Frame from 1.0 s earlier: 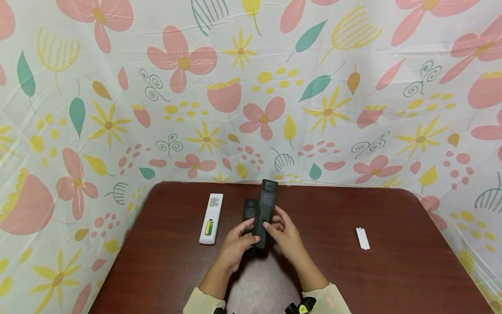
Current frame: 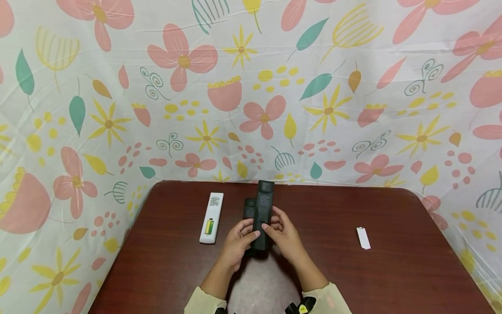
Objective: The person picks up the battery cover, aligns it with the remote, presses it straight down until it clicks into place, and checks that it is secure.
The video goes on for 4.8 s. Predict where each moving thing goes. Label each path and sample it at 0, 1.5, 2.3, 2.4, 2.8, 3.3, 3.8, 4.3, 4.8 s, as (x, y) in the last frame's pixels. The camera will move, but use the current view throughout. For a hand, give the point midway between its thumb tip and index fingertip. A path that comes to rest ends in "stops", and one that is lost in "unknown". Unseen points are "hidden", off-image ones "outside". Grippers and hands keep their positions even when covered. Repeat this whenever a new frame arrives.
black remote control: (263, 215) (265, 214) (269, 215) (269, 216) (271, 217) (272, 220) (272, 223) stops
black battery cover: (260, 230) (263, 229) (267, 230) (267, 230) (269, 232) (272, 234) (272, 236) stops
left hand: (266, 225) (267, 227) (272, 229) (272, 230) (273, 232) (274, 234) (276, 235) (277, 238) (278, 240)
right hand: (275, 215) (278, 214) (282, 213) (282, 213) (283, 215) (285, 217) (284, 219) stops

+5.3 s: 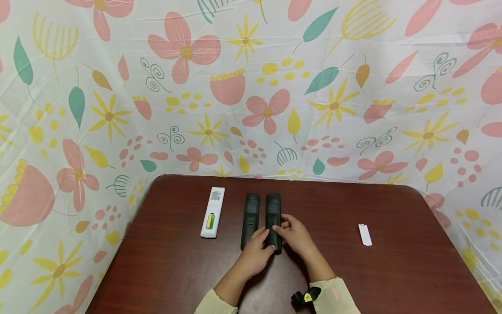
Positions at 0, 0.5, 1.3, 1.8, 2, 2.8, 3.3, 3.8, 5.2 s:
left hand: (279, 236) (280, 237) (281, 238) (279, 233) (277, 229) (255, 221) (241, 220) (227, 218) (218, 217)
right hand: (286, 220) (287, 222) (287, 223) (288, 220) (288, 219) (306, 217) (324, 219) (340, 222) (374, 227)

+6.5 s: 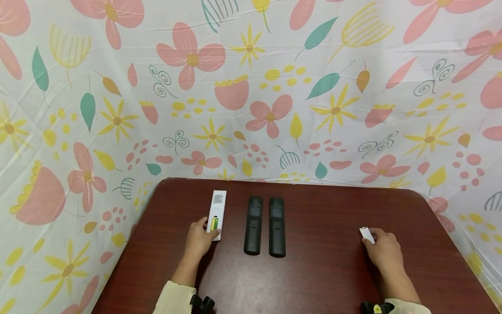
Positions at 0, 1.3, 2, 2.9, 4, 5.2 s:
white remote control: (217, 215) (219, 215) (222, 211) (226, 207) (240, 204) (259, 208)
white battery cover: (367, 235) (360, 235) (352, 231) (342, 227) (318, 221) (294, 214)
left hand: (220, 224) (222, 226) (224, 221) (230, 219) (246, 221) (264, 223)
right hand: (376, 234) (369, 233) (361, 230) (351, 223) (328, 215) (302, 209)

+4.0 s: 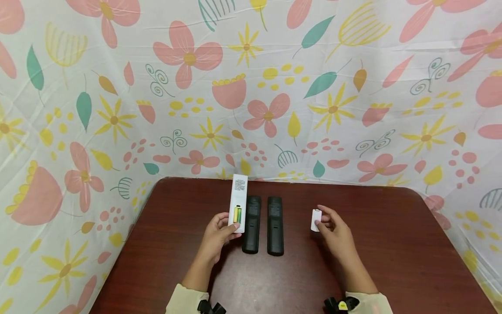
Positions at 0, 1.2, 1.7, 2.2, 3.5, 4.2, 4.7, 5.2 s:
white remote control: (238, 203) (257, 207) (261, 207) (265, 207) (267, 208) stops
white battery cover: (316, 220) (292, 213) (283, 212) (274, 215) (267, 221) (266, 223) stops
left hand: (244, 220) (262, 222) (267, 223) (271, 224) stops
right hand: (326, 214) (300, 208) (292, 207) (283, 209) (276, 215) (276, 217) (278, 214) (283, 208)

